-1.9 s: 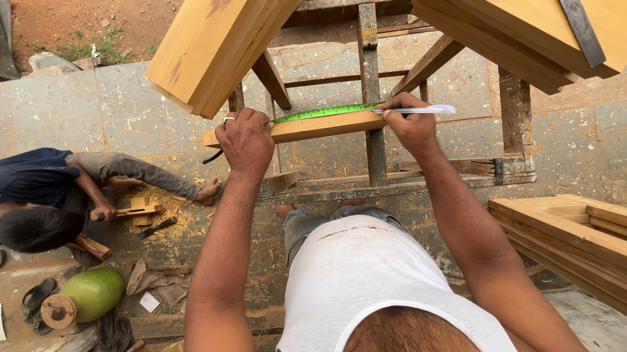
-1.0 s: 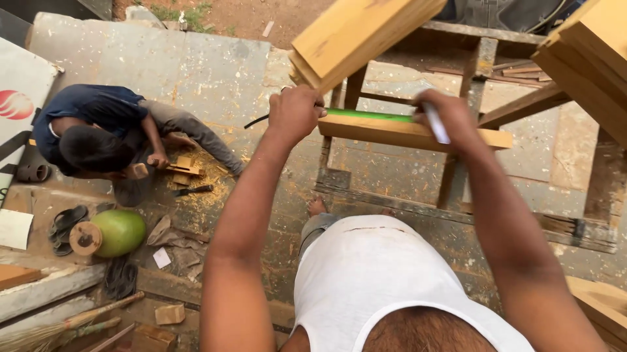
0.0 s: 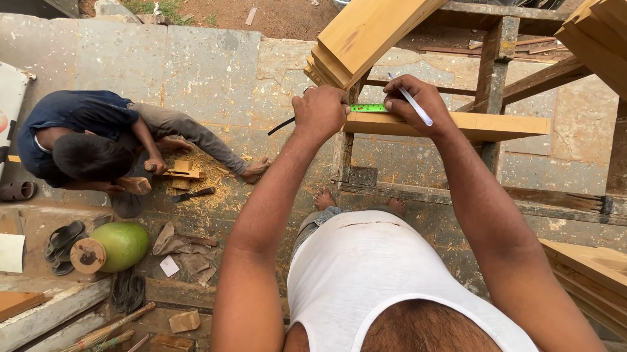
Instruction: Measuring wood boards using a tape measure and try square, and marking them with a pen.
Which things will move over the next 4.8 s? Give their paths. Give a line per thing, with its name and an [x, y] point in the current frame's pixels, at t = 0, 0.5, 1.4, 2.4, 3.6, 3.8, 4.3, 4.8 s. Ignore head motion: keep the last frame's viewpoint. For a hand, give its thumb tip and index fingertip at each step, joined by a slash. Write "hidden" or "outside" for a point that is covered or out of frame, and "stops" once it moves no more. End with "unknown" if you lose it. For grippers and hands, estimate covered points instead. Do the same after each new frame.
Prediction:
white pen: [413, 104] [428, 106] [439, 122] [402, 116] [478, 119] [480, 118] [467, 133] [429, 122]
tape measure with green blade: [362, 108] [368, 109] [382, 103] [372, 109] [411, 108] [415, 107] [406, 107] [399, 110]
right hand: [387, 103]/[387, 93] [402, 95]/[401, 82] [408, 116]/[408, 111] [389, 114]/[395, 106] [461, 114]/[466, 107] [461, 114]/[466, 106] [451, 108]/[455, 89] [400, 119]/[400, 113]

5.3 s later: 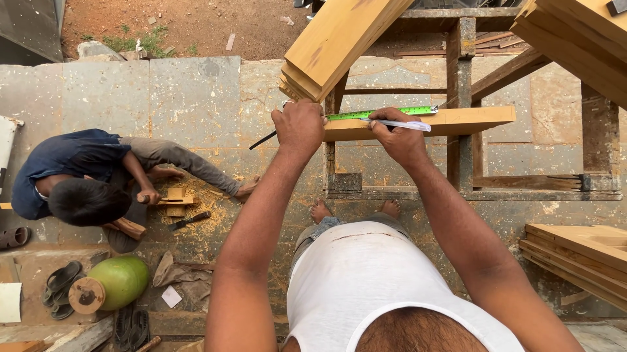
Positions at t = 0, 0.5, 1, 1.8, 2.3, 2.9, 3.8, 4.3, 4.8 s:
white pen: [400, 124] [404, 127] [424, 185] [538, 178] [594, 74] [445, 160] [481, 129] [463, 112] [482, 133]
tape measure with green blade: [361, 114] [363, 114] [369, 113] [308, 73] [261, 43] stops
metal try square: [617, 7] [617, 7] [617, 7] [617, 7] outside [469, 105] [436, 124] stops
left hand: [325, 121]/[315, 120] [325, 121]/[315, 121] [322, 120]/[315, 120] [301, 47]/[273, 33] [320, 90]/[319, 79] [418, 93]/[407, 62] [402, 110]/[391, 93] stops
right hand: [371, 123]/[371, 119] [376, 127]/[374, 126] [397, 183]/[392, 178] [525, 149]/[528, 141] [607, 66]/[622, 56] [442, 163]/[457, 142] [462, 118]/[457, 110] [441, 114]/[435, 112] [460, 128]/[454, 125]

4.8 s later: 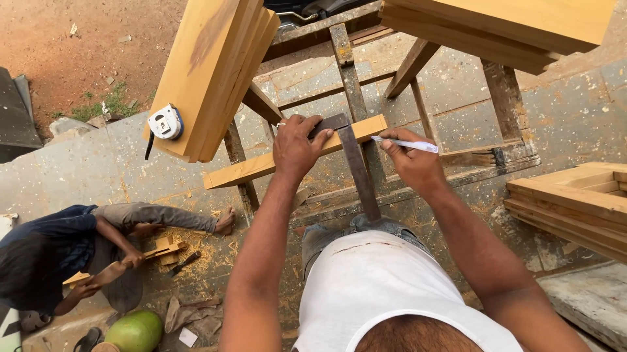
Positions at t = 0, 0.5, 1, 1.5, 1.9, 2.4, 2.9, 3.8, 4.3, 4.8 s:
white pen: [408, 144] [396, 133] [388, 134] [389, 175] [348, 193] [343, 146] [349, 145] [286, 117] [234, 121] [233, 138]
metal try square: [353, 154] [355, 154] [344, 154] [350, 156] [291, 179] [237, 178] [217, 205] [208, 207] [223, 198] [208, 208]
left hand: [331, 134]/[318, 122] [332, 134]/[318, 123] [329, 130]/[315, 119] [330, 132]/[317, 121] [300, 121]/[290, 112] [322, 134]/[313, 126] [314, 127]/[297, 124] [310, 123]/[300, 120] [321, 120]/[304, 106] [319, 117]/[294, 95]
right hand: [384, 144]/[380, 140] [374, 133]/[371, 127] [362, 135]/[362, 127] [372, 172]/[367, 165] [342, 198]/[336, 183] [331, 152]/[334, 136] [332, 147]/[337, 126] [267, 125]/[258, 115] [239, 147]/[243, 140] [227, 159]/[231, 148]

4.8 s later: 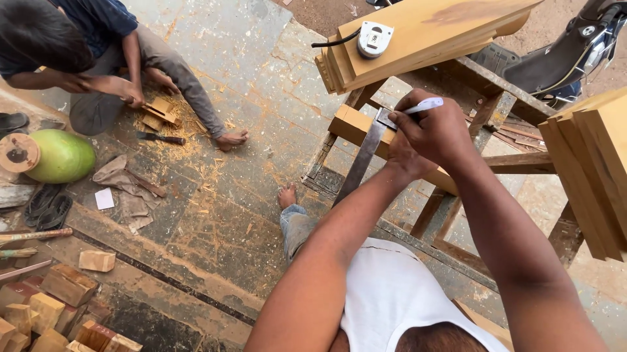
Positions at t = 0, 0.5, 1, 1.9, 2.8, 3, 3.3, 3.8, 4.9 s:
white pen: [416, 108] [422, 109] [419, 105] [534, 151] outside [533, 189] [467, 194] [527, 189] [530, 194]
tape measure with green blade: [374, 39] [374, 39] [374, 39] [374, 39] [396, 36] [450, 123] [458, 179] [453, 140] [451, 145]
metal try square: [369, 145] [370, 145] [374, 144] [385, 145] outside outside stops
left hand: [447, 149]/[447, 116] [445, 150]/[444, 118] [446, 149]/[444, 118] [455, 142]/[450, 140] [381, 59]/[386, 28] [422, 134]/[427, 99] [441, 191]/[448, 155] [346, 92]/[344, 88] [353, 101]/[352, 91]
right hand: [391, 117]/[401, 112] [396, 118]/[406, 114] [391, 117]/[400, 113] [510, 135]/[506, 128] outside [531, 175]/[536, 168] [451, 190]/[452, 182] [508, 177]/[513, 174] [511, 184]/[515, 179]

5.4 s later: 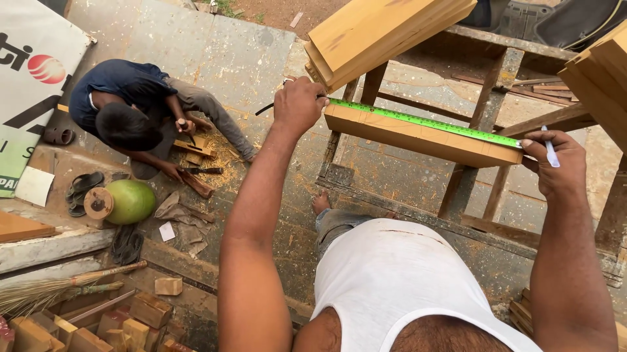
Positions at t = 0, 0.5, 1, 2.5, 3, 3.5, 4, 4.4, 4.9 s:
white pen: [550, 150] outside outside [553, 260] [515, 207] [524, 224] [506, 223] [499, 224] [496, 217]
tape measure with green blade: [416, 120] [365, 32] outside outside outside outside hidden hidden hidden
metal try square: outside outside outside outside [600, 202] [485, 157] [487, 159] [499, 159] [496, 162]
short wooden board: [421, 137] [421, 137] [421, 137] [411, 178] [400, 150] stops
left hand: [328, 101]/[322, 92] [350, 46]/[344, 33] [422, 98]/[426, 75] [405, 202]/[436, 157] [423, 182]/[433, 195] [391, 184]/[400, 168] [398, 193]/[405, 181] stops
right hand: [525, 142]/[532, 138] [622, 145]/[615, 143] outside [528, 238]/[544, 247] [481, 204]/[509, 194] [500, 209]/[510, 205] [484, 215]/[493, 211] [479, 216]/[486, 212] [477, 209]/[485, 204]

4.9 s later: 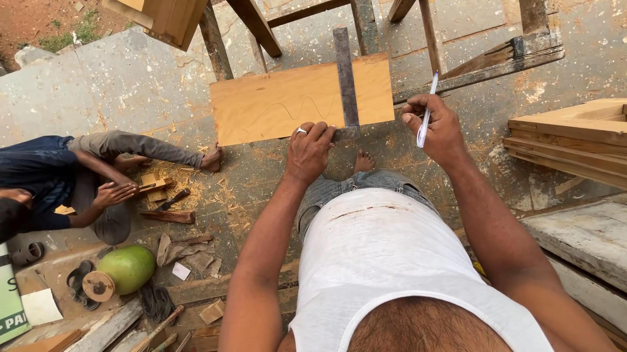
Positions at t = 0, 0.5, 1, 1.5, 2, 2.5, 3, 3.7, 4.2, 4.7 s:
white pen: [427, 112] [402, 89] [383, 93] [380, 59] [391, 133] [349, 142] [348, 139] [312, 106] [268, 98] [261, 53]
metal try square: [348, 93] [348, 94] [349, 94] [350, 95] [342, 97] [288, 107] [278, 113] [280, 107] [279, 106] [281, 112]
left hand: [332, 144]/[332, 127] [333, 144]/[331, 128] [330, 142]/[332, 128] [330, 142]/[333, 128] [337, 146]/[331, 128] [320, 146]/[321, 139] [316, 149]/[315, 140] [324, 146]/[326, 138] [320, 146]/[322, 144] [322, 149]/[327, 142]
right hand: [406, 116]/[411, 105] [377, 87]/[376, 85] [368, 93]/[363, 86] [365, 65]/[364, 61] [376, 129]/[374, 118] [342, 155]/[335, 137] [340, 152]/[335, 137] [294, 115]/[290, 107] [268, 126]/[276, 121] [261, 79]/[268, 72]

